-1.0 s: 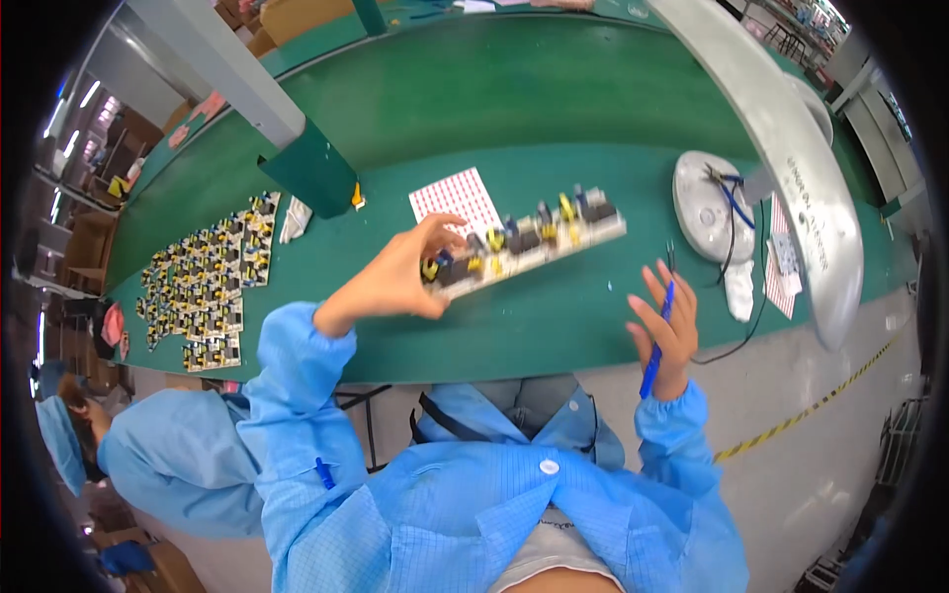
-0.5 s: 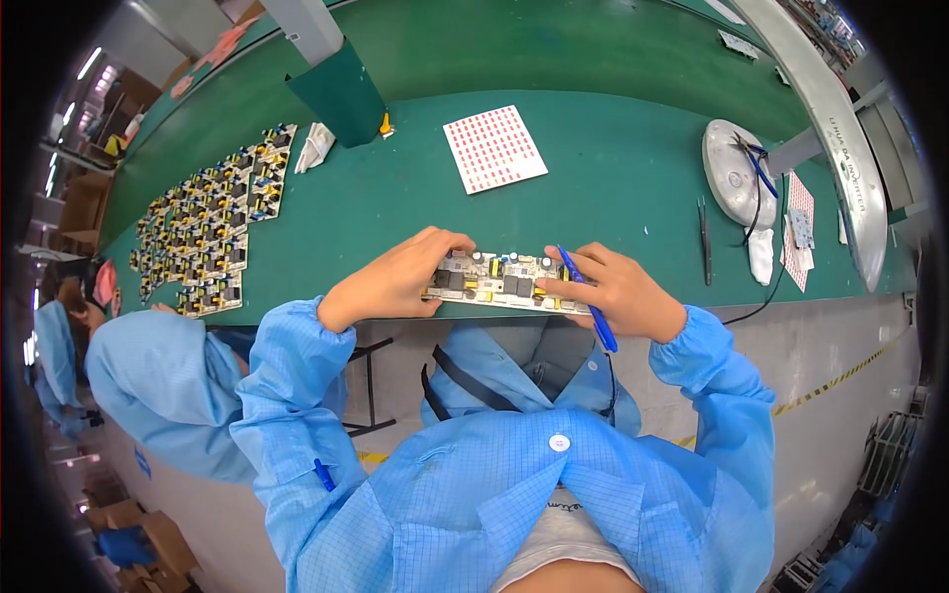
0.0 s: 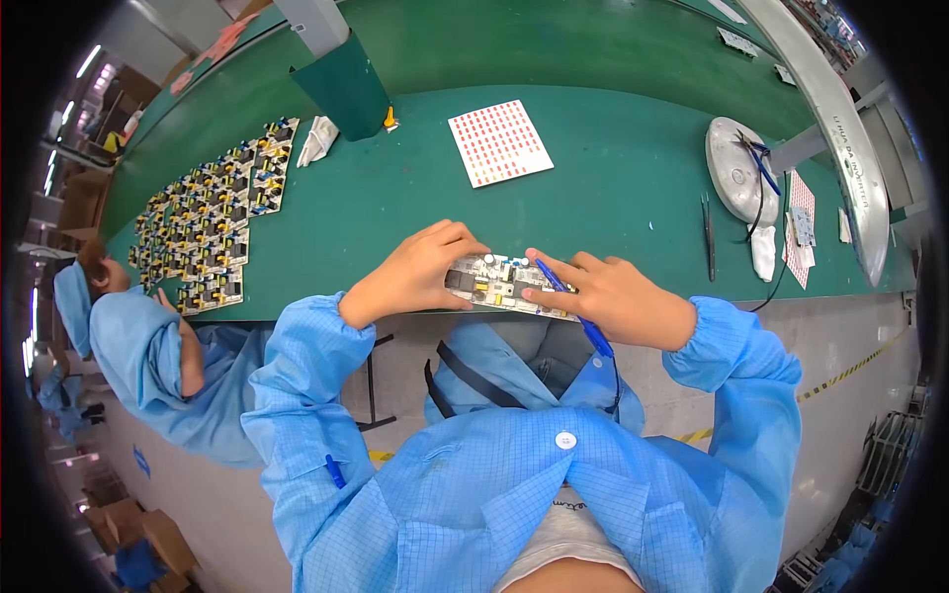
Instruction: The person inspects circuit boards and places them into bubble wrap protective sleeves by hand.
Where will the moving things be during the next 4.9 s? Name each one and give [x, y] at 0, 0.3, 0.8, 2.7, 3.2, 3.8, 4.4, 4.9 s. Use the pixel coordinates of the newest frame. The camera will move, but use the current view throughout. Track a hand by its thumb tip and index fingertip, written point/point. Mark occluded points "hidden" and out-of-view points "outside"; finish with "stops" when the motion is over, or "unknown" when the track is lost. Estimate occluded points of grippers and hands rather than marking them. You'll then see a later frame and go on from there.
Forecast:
blue pen: [572, 307] [569, 303] [594, 256] [487, 267] [599, 274] [541, 269] [555, 268] [581, 258]
small circuit board: [457, 279] [454, 276] [440, 258] [383, 207] hidden hidden hidden [265, 251]
small circuit board: [507, 283] [503, 281] [498, 257] [480, 269] stops
small circuit board: [559, 295] [555, 293] [566, 245] [563, 242] [565, 243] [527, 248] [535, 244] [536, 245]
left hand: [462, 307]/[487, 254] [463, 304]/[485, 242] [456, 292]/[456, 213] [394, 232]/[386, 172] [347, 237]/[337, 200] [289, 228]/[282, 214] [350, 270]/[312, 245] [438, 259]/[422, 220]
right hand: [586, 307]/[531, 294] [584, 309]/[530, 286] [571, 294]/[554, 217] [492, 295]/[450, 236] [574, 299]/[581, 232] [527, 299]/[516, 235] [535, 291]/[534, 233] [562, 271]/[557, 233]

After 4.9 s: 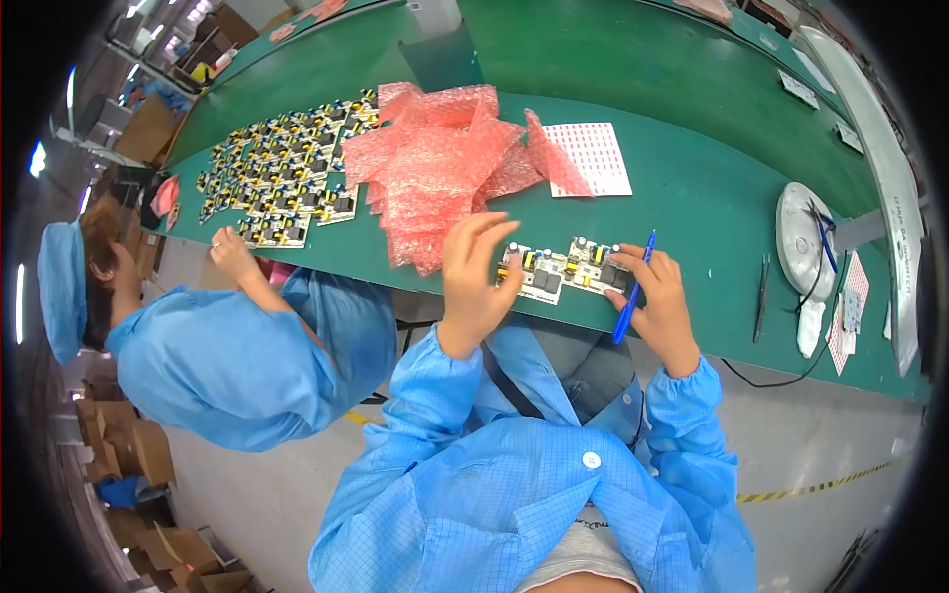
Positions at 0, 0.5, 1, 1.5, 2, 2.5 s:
blue pen: [635, 288] [696, 256] [699, 186] [666, 196] [670, 184] [670, 184]
small circuit board: [596, 265] [619, 265] stops
pink bubble wrap sleeve: [555, 157] [567, 176] [633, 186] [615, 168] [618, 178] [617, 179]
left hand: [501, 253]/[495, 212] [578, 157]/[564, 116] [623, 172]/[611, 161] [599, 156]/[594, 149] [612, 175]/[599, 169] [606, 164]/[587, 159]
right hand: [615, 297]/[618, 258] [677, 260]/[685, 235] [646, 175]/[682, 181] [676, 178]/[680, 176] [636, 195]/[635, 180] [635, 196]/[638, 197]

